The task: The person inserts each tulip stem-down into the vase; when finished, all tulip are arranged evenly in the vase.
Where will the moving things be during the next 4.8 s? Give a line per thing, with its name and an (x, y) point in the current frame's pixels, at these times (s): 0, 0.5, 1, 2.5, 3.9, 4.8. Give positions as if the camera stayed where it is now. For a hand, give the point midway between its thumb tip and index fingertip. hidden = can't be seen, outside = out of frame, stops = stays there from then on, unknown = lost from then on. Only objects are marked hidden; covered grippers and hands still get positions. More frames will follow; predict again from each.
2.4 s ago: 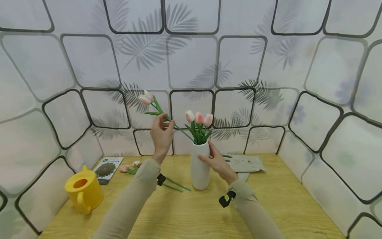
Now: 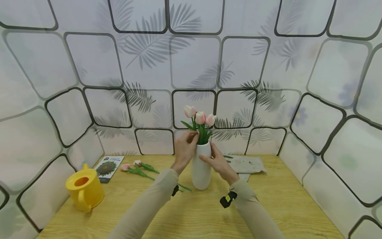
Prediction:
pink and white tulip: (193, 127) (194, 129) (195, 131) (197, 135) hidden hidden
left hand: (198, 133) (197, 135) (196, 137) (184, 151) (151, 167) (147, 170)

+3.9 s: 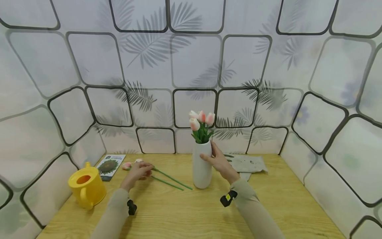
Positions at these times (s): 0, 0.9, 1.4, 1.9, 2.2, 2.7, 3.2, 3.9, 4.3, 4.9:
pink and white tulip: (153, 177) (149, 174) (149, 171) (147, 159) (149, 153) (147, 143) (150, 130) (154, 118) (155, 115) (161, 113)
left hand: (152, 166) (148, 169) (147, 168) (146, 153) (146, 146) (144, 136) (149, 123) (156, 113) (158, 111) (164, 109)

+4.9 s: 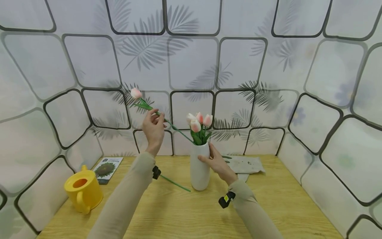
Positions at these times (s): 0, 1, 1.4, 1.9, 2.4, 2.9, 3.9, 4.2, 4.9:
pink and white tulip: (159, 115) (176, 119) (179, 123) (187, 129) (191, 132) stops
left hand: (162, 111) (183, 122) (188, 127) (192, 135) (194, 138) (193, 139) (186, 143) (178, 143) (161, 159)

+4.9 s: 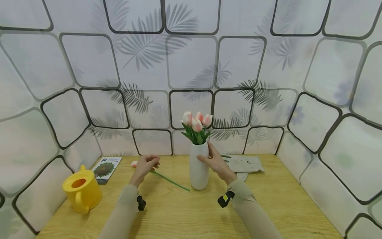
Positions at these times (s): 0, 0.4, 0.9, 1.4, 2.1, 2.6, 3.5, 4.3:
pink tulip: (158, 173) (158, 173) (156, 173) (156, 175) (154, 163) (154, 156) (150, 141) (146, 131)
left hand: (160, 158) (155, 167) (154, 168) (154, 170) (150, 158) (151, 150) (148, 134) (147, 124)

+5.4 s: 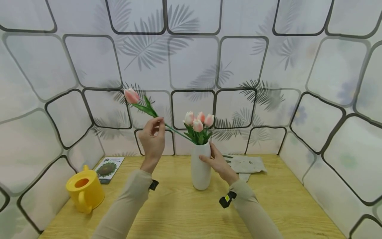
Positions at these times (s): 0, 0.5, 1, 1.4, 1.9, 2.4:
pink tulip: (159, 119) (168, 122) (174, 123) (180, 125) (190, 128) (192, 132)
left hand: (163, 120) (174, 123) (178, 123) (184, 126) (193, 132) (197, 139)

